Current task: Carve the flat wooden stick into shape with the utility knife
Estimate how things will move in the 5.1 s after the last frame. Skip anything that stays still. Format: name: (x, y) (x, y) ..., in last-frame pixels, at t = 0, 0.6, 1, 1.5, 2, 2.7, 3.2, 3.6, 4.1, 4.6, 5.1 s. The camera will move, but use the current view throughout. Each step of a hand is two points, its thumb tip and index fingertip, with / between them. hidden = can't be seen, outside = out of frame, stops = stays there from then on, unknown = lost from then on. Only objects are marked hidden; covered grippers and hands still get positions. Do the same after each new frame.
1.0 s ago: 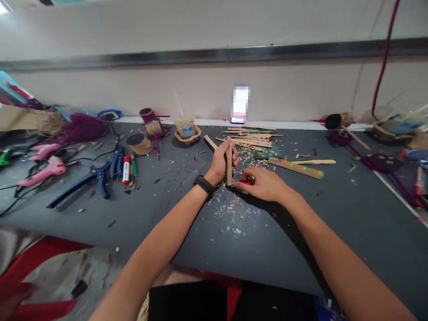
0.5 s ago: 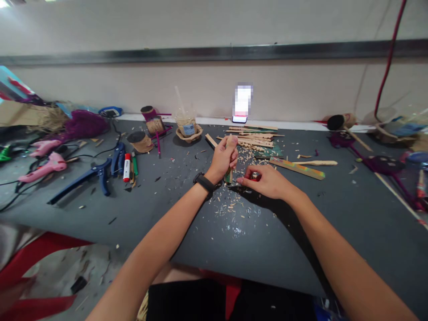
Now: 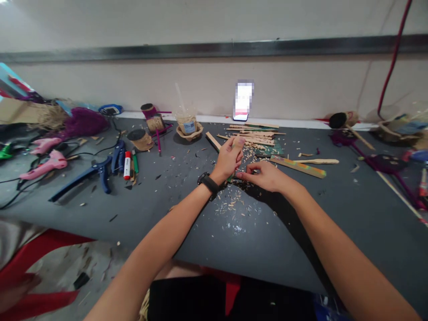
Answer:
flat wooden stick with green paint: (233, 162) (227, 158) (232, 158) (233, 158) (237, 157) (241, 157) (239, 160) (226, 158) (230, 159) stops
red utility knife: (248, 176) (248, 178) (249, 176) (248, 176) (247, 174) (245, 174) (243, 177) (248, 176) (249, 179) (247, 179) (244, 183)
left hand: (245, 134)/(241, 146) (222, 129)/(231, 141) (233, 130)/(237, 144) (235, 132)/(238, 145) (243, 134)/(242, 148) (246, 136)/(246, 150) (244, 134)/(246, 150) (226, 131)/(229, 139) (230, 131)/(234, 146) (240, 132)/(241, 152) (232, 133)/(237, 150)
right hand: (236, 175)/(253, 181) (236, 178)/(250, 183) (237, 175)/(250, 182) (237, 175)/(250, 181) (235, 175)/(251, 180) (232, 177)/(248, 182) (232, 180)/(246, 185) (237, 177)/(248, 181) (237, 179)/(246, 186) (236, 177)/(242, 186) (233, 183)/(236, 185)

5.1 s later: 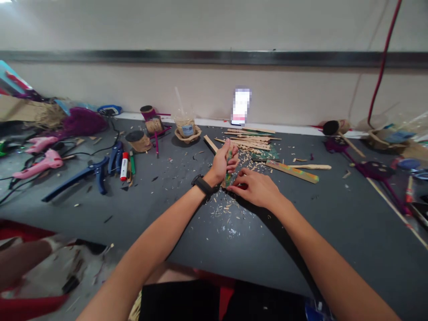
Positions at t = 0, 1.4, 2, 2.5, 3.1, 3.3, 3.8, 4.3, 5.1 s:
red utility knife: (240, 186) (241, 180) (244, 178) (242, 183) stops
right hand: (229, 186)/(232, 188) (228, 180)/(237, 190) (233, 176)/(243, 187) (230, 184)/(232, 190) (236, 177)/(244, 186) (235, 181)/(240, 189) (233, 182)/(238, 189) (236, 179)/(240, 182) (232, 183)/(240, 186)

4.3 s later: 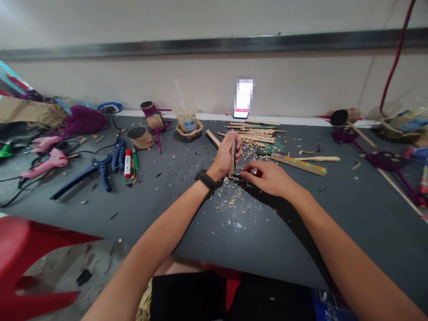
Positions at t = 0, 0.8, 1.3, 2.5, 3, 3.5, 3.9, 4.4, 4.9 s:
left hand: (237, 128)/(237, 142) (240, 128)/(244, 144) (241, 131)/(243, 141) (247, 133)/(242, 144) (242, 133)/(236, 143) (239, 133)/(236, 144) (240, 133)/(238, 145) (239, 132)/(236, 145) (241, 134)/(238, 147)

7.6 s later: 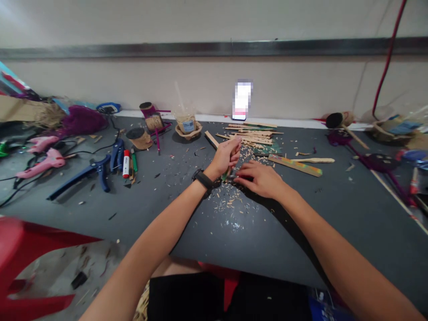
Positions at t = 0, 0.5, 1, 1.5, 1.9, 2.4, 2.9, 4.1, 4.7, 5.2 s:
left hand: (240, 134)/(237, 150) (232, 133)/(229, 148) (230, 133)/(226, 149) (233, 133)/(228, 149) (231, 129)/(226, 148) (231, 132)/(226, 150) (233, 133)/(227, 152) (237, 131)/(231, 150) (238, 133)/(230, 149) (239, 134)/(230, 148)
right hand: (234, 181)/(234, 182) (237, 175)/(238, 175) (236, 176)/(236, 175) (236, 176)/(236, 177) (232, 181)/(233, 181) (236, 172)/(238, 173) (234, 174)/(236, 175) (235, 174)/(236, 174) (229, 185)/(232, 186) (235, 173)/(236, 173)

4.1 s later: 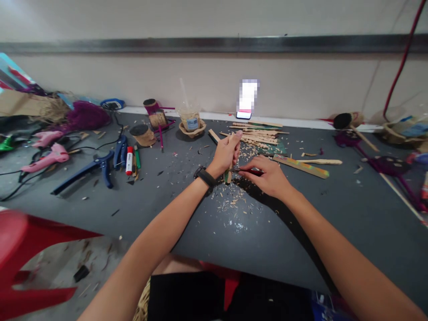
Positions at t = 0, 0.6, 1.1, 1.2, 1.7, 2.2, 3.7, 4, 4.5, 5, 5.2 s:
red utility knife: (249, 172) (242, 182) (249, 173) (249, 173) (243, 182) (246, 175) (246, 176) (243, 177) (243, 177) (240, 182) (241, 181)
right hand: (239, 173)/(240, 174) (233, 185)/(235, 185) (239, 172)/(240, 172) (238, 174)/(240, 174) (234, 182)/(236, 183) (236, 176)/(238, 176) (236, 176)/(236, 176) (234, 178)/(235, 179) (233, 179)/(236, 181) (231, 186)/(234, 186) (232, 184)/(234, 185)

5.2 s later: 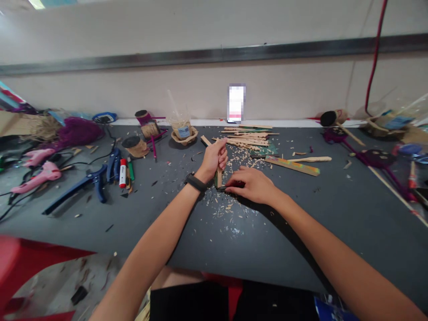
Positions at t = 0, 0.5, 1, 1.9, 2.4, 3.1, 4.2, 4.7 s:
red utility knife: (235, 185) (239, 180) (239, 183) (242, 175) (239, 183) (242, 177) (241, 179) (238, 186)
left hand: (227, 137)/(221, 151) (228, 134)/(222, 151) (222, 134)/(226, 149) (225, 135)/(223, 146) (225, 135)/(223, 145) (228, 136)/(228, 143) (221, 140)/(216, 150) (223, 141)/(220, 150)
right hand: (226, 189)/(229, 190) (229, 182)/(231, 183) (231, 186)/(233, 186) (231, 178)/(235, 180) (230, 186)/(233, 186) (233, 178)/(234, 180) (231, 182)/(232, 182) (228, 190)/(230, 188)

